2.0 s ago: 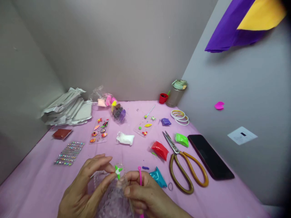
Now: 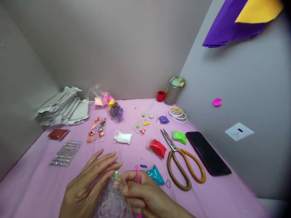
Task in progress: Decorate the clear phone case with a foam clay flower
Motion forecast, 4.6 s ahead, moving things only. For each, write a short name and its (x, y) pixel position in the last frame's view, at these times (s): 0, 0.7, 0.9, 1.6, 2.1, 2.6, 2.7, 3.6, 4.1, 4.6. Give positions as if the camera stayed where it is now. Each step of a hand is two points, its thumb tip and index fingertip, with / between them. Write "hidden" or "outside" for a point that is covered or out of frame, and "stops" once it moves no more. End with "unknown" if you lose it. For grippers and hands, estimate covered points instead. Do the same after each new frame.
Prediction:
left hand: (111, 172)/(118, 163) (111, 174)/(119, 163) (111, 172)/(119, 163) (107, 165)/(105, 148) (111, 166)/(113, 151) stops
right hand: (121, 194)/(124, 189) (121, 193)/(124, 188) (121, 193)/(126, 189) (120, 193)/(118, 187) stops

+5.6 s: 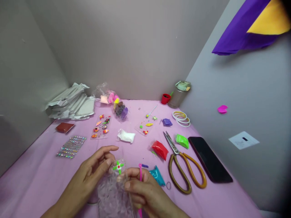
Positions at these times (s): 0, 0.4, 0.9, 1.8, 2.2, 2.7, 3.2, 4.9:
pink plastic sculpting tool: (140, 188) (143, 178) hidden hidden (132, 108) (137, 110) (138, 110) hidden
clear plastic bag of clay packets: (114, 102) (114, 102) (114, 102) (112, 100) (113, 99) (112, 93) (115, 86) (117, 84)
yellow clay packet: (116, 101) (116, 101) (116, 101) (115, 100) (116, 101) (116, 98) (119, 92) (115, 95)
left hand: (112, 156)/(117, 150) (112, 156)/(117, 152) (114, 156)/(118, 155) (99, 126)/(103, 124) (93, 105)/(95, 103) (104, 91)/(104, 88) (107, 70)/(106, 70) (112, 62)/(113, 62)
right hand: (123, 188)/(122, 182) (126, 180)/(125, 170) unknown

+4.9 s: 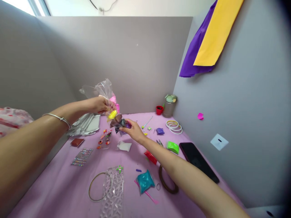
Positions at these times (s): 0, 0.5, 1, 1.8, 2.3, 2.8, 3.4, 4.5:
clear plastic bag of clay packets: (112, 108) (113, 108) (117, 106) (116, 105) (113, 98) (113, 101) (124, 98) (119, 105)
yellow clay packet: (112, 114) (113, 115) (114, 114) (116, 110) (112, 102) (109, 101) (100, 83) (88, 170)
left hand: (109, 94)/(110, 93) (114, 108)/(114, 106) (116, 108)/(117, 106) (115, 104)/(115, 104) (110, 95)/(110, 97) (108, 94)/(107, 95) (93, 77)/(93, 81) (90, 150)/(88, 157)
right hand: (119, 128)/(120, 124) (120, 125)/(121, 123) (122, 122)/(122, 118) (116, 119)/(119, 118) (114, 113)/(117, 114) unknown

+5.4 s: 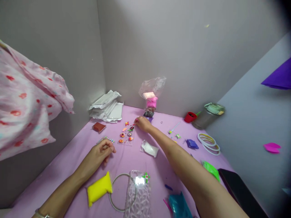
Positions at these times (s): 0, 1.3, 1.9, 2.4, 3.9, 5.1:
pink plastic sculpting tool: hidden (186, 156) (197, 150) (195, 154) (192, 155) (186, 151)
clear phone case with colorful clay decorations: (127, 133) (152, 144) (153, 136) (155, 136) (149, 144) (147, 150)
left hand: (115, 146)/(112, 150) (157, 147)/(159, 147) (165, 136)/(161, 134) (161, 134)/(162, 135) (153, 127)/(153, 116) (152, 129)/(151, 128)
right hand: (134, 124)/(134, 121) (171, 137)/(162, 138) (171, 137)/(163, 135) (167, 138)/(164, 135) (175, 133)/(167, 137) (171, 134)/(167, 139)

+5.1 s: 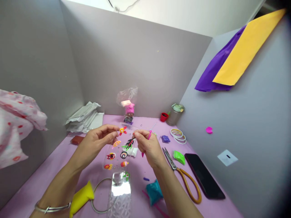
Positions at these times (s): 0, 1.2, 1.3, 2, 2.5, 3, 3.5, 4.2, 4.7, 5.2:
pink plastic sculpting tool: (146, 143) (128, 132) (125, 130) (158, 176) (164, 176) (167, 181) (167, 171) (160, 181) (159, 184) (157, 185)
yellow clay packet: (82, 198) (82, 198) (82, 198) (82, 198) (82, 198) (116, 186) (151, 174) (151, 162) (152, 164) (153, 168)
clear phone case with colorful clay decorations: (120, 149) (114, 132) (112, 130) stops
left hand: (120, 131)/(121, 131) (93, 120)/(90, 116) (93, 119)/(90, 116) (122, 149)/(123, 148) (106, 168)/(109, 159) unknown
right hand: (134, 132)/(134, 137) (117, 123)/(117, 123) (116, 121)/(116, 122) (145, 166)/(146, 179) (153, 164)/(151, 173) (154, 169)/(152, 177) (151, 170)/(152, 175) (146, 174)/(142, 177) (147, 177)/(143, 180) (147, 178)/(148, 187)

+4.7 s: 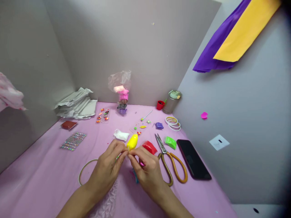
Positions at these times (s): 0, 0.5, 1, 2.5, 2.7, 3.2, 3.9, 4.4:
pink plastic sculpting tool: (142, 163) (140, 164) (138, 160) (144, 156) (142, 156) (140, 159) (141, 157) (140, 157)
yellow clay packet: (132, 142) (132, 146) (131, 145) (135, 153) (134, 153) (132, 156) stops
left hand: (126, 151)/(129, 156) (127, 155)/(126, 164) (127, 155)/(129, 162) (121, 150)/(124, 153) (122, 150)/(127, 149) (122, 152)/(126, 153) (121, 151)/(125, 151) (122, 151)/(127, 151)
right hand: (130, 156)/(126, 159) (130, 158)/(130, 166) (132, 157)/(132, 162) (133, 159)/(133, 150) (134, 158)/(133, 150) (133, 158)/(131, 152) stops

